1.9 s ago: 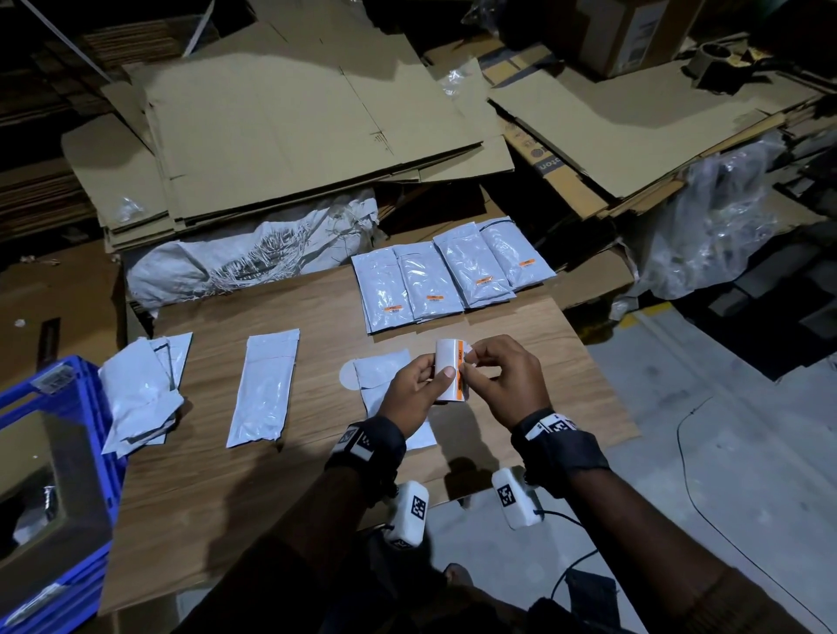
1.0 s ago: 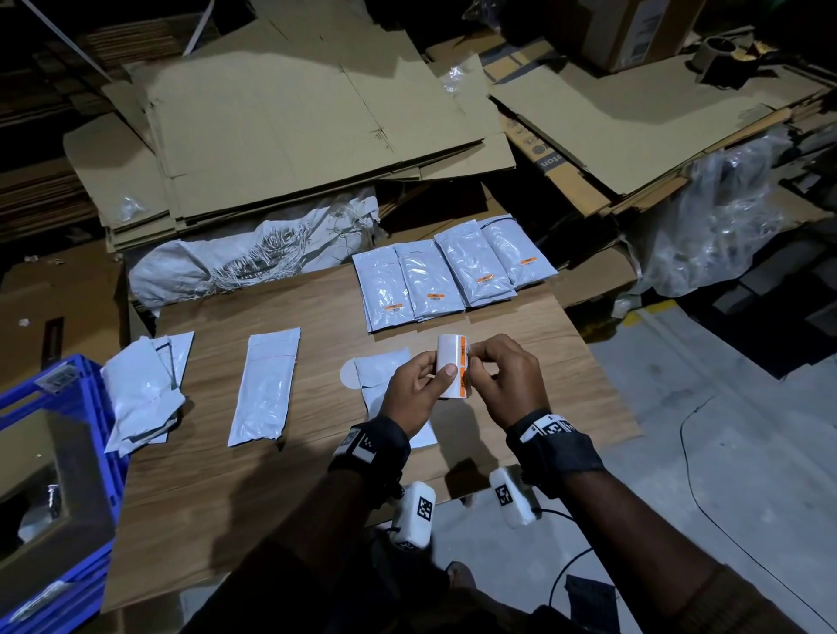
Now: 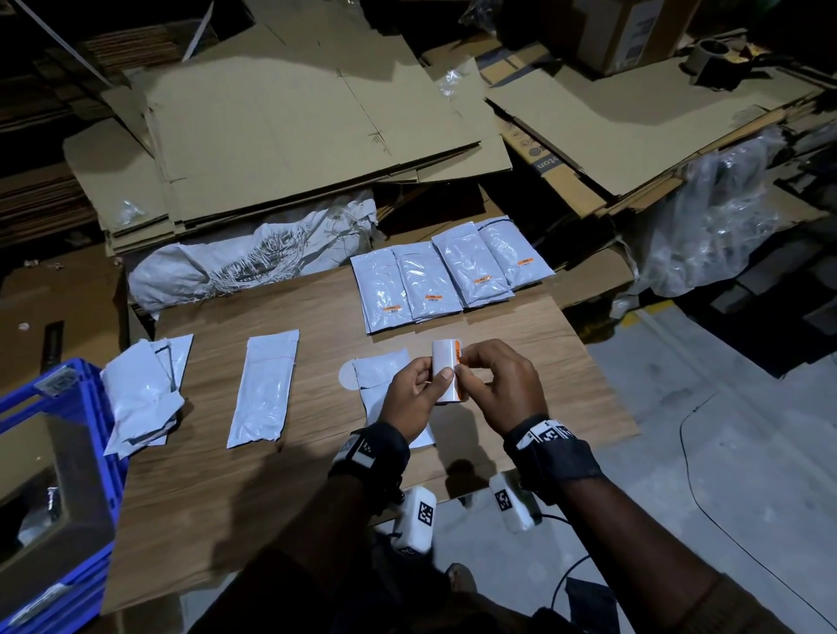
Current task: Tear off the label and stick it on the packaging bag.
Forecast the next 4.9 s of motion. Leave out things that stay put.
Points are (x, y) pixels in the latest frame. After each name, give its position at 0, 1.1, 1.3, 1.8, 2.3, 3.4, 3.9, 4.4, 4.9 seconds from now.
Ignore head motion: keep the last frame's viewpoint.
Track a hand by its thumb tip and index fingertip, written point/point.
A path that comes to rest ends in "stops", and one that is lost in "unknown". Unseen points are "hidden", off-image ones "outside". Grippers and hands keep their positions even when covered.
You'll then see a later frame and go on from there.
roll of orange and white labels: (446, 366) (447, 366) (451, 366) (468, 378) (503, 385) hidden (512, 394) stops
small orange label: hidden (461, 350) (464, 352) (493, 359) (553, 375) (459, 379) (432, 390) (393, 387) (346, 391)
left hand: (446, 370)/(447, 363) (451, 367)/(448, 359) (454, 368)/(450, 360) (475, 381)/(468, 369) (503, 399)/(499, 379) (445, 368)/(452, 364) (413, 394)/(408, 373) (374, 387)/(369, 365) (343, 388)/(343, 373)
right hand: (463, 369)/(463, 366) (465, 370)/(470, 370) (469, 365)/(474, 368) (499, 361)/(509, 356) (566, 382)/(575, 383) (471, 377)/(471, 377) (429, 395)/(422, 369) (394, 401)/(381, 357) (338, 395)/(348, 355)

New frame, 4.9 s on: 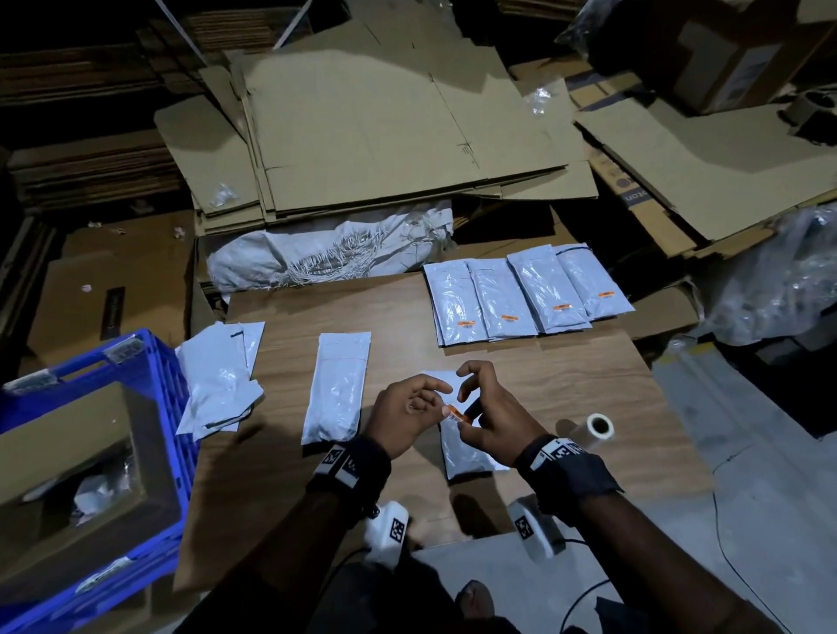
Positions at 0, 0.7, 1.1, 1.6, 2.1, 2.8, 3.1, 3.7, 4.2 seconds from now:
small orange label: (455, 413) (478, 396) (487, 428) (481, 443) (479, 444) stops
left hand: (449, 409)/(450, 393) (465, 399)/(467, 398) (476, 438)/(475, 433) (469, 455)/(467, 452) (472, 452)/(463, 453) (475, 445)/(441, 461) (468, 452)/(443, 462) (467, 453)/(437, 463) (470, 447)/(439, 460)
right hand: (455, 418)/(459, 376) (486, 400)/(486, 384) (489, 436)/(493, 412) (487, 454)/(492, 431) (483, 452)/(492, 432) (477, 448)/(497, 435) (485, 450)/(497, 436) (487, 452)/(499, 438) (477, 448)/(500, 437)

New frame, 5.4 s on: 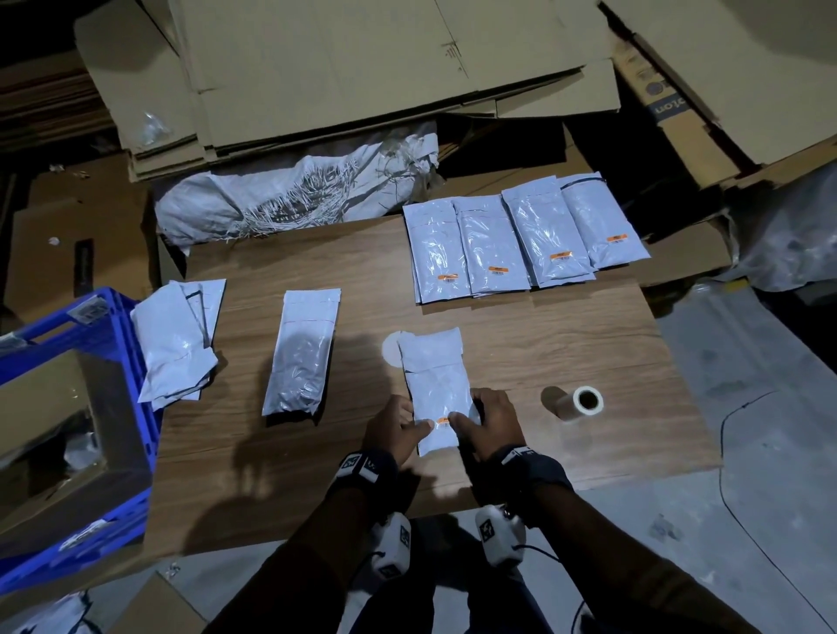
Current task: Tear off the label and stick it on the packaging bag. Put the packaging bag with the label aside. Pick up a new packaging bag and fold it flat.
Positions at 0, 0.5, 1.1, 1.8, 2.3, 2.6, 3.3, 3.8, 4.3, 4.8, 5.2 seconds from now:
small orange label: (442, 422) (439, 386) (483, 296) (495, 264) (496, 257) stops
shorter white packaging bag: (438, 387) (437, 355) (476, 268) (488, 243) stops
long white packaging bag: (302, 353) (302, 353) (302, 353) (302, 353) (302, 353) (302, 353) (305, 347) (324, 377) (389, 431) (395, 417) (414, 460)
left hand: (433, 423)/(414, 417) (417, 391)/(400, 371) (458, 295)/(452, 274) (481, 286)/(473, 250) (478, 282)/(474, 265) (437, 325)/(433, 318) (295, 392)/(289, 383) (311, 413)/(316, 403) (356, 451)/(357, 427) (338, 450)/(341, 443) (366, 479)/(376, 453)
right hand: (452, 416)/(463, 407) (447, 385)/(468, 347) (490, 303)/(496, 282) (504, 280)/(506, 261) (502, 270)/(496, 257) (456, 313)/(450, 313) (308, 389)/(316, 361) (355, 396)/(353, 361) (437, 434)/(422, 417) (442, 450)/(446, 444) (466, 512)/(451, 499)

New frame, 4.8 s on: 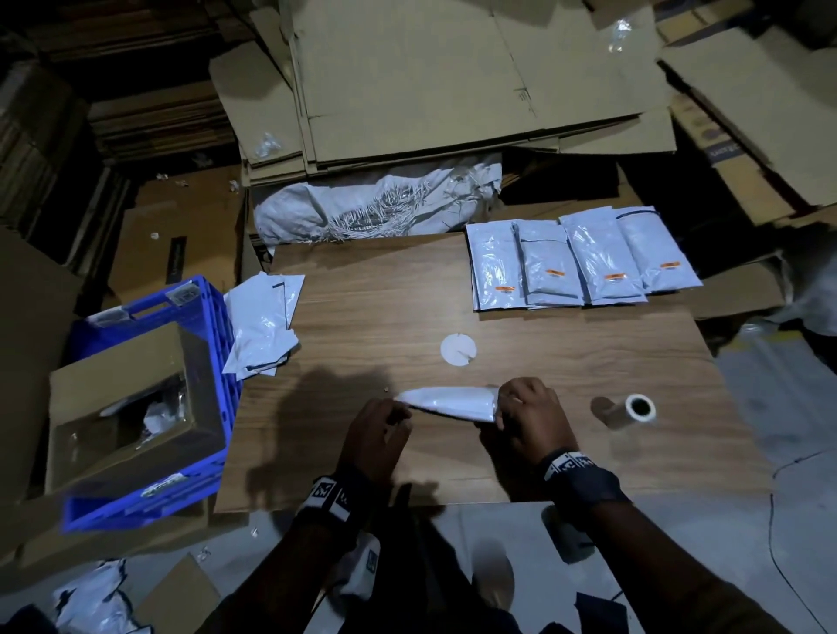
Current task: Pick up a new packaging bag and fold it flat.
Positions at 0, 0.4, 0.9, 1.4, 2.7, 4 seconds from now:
long white packaging bag: (456, 403) (468, 448) (464, 447) (492, 449) (476, 426) (477, 425)
left hand: (406, 424)/(408, 419) (426, 456)/(436, 435) (443, 481)/(454, 443) (473, 480)/(479, 437) (418, 424)/(426, 407) (465, 423)/(470, 392)
right hand: (500, 435)/(504, 431) (514, 505)/(500, 489) (484, 460)/(470, 426) (516, 466)/(510, 428) (498, 453)/(470, 416) (490, 415)/(494, 384)

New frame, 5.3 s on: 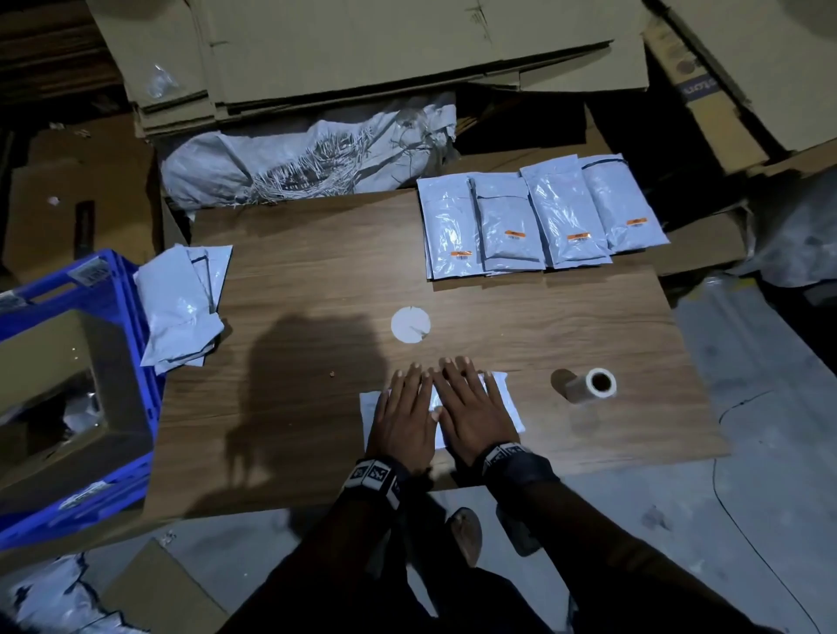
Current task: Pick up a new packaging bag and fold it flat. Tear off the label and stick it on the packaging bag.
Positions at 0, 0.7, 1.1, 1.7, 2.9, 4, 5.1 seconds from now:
roll of orange and white labels: (594, 384) (594, 384) (594, 384) (600, 379) (535, 368) (519, 358) (518, 366)
long white packaging bag: (437, 410) (439, 411) (447, 406) (460, 363) (487, 379) stops
left hand: (432, 409)/(427, 376) (427, 420)/(425, 381) (426, 437)/(427, 393) (439, 453)/(444, 411) (550, 393)/(536, 356) (527, 357)/(518, 349) (542, 372)/(525, 348)
right hand: (444, 407)/(439, 371) (454, 411)/(446, 375) (487, 440)/(490, 401) (558, 417)/(549, 380) (578, 372)/(581, 342) (563, 374)/(552, 361) (569, 398)/(565, 384)

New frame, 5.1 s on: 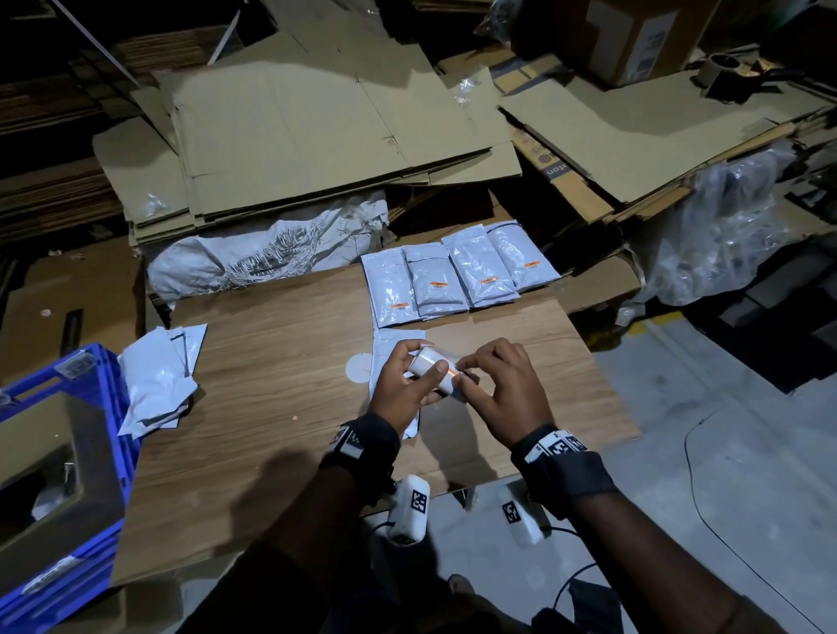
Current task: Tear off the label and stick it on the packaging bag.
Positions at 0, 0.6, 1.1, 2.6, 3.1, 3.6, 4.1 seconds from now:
roll of orange and white labels: (435, 371) (437, 374) (441, 379) (442, 379) (446, 377) (444, 378) (453, 381)
left hand: (443, 363)/(432, 350) (443, 365)/(428, 368) (440, 367)/(426, 375) (449, 367)/(429, 372) (445, 363)/(426, 374) (459, 363)/(437, 368) (457, 368)/(440, 371)
right hand: (462, 376)/(462, 370) (455, 374)/(466, 381) (469, 380)/(468, 380) (460, 380)/(472, 387) (477, 377)/(483, 378) (463, 377)/(476, 380) (482, 374)/(489, 376)

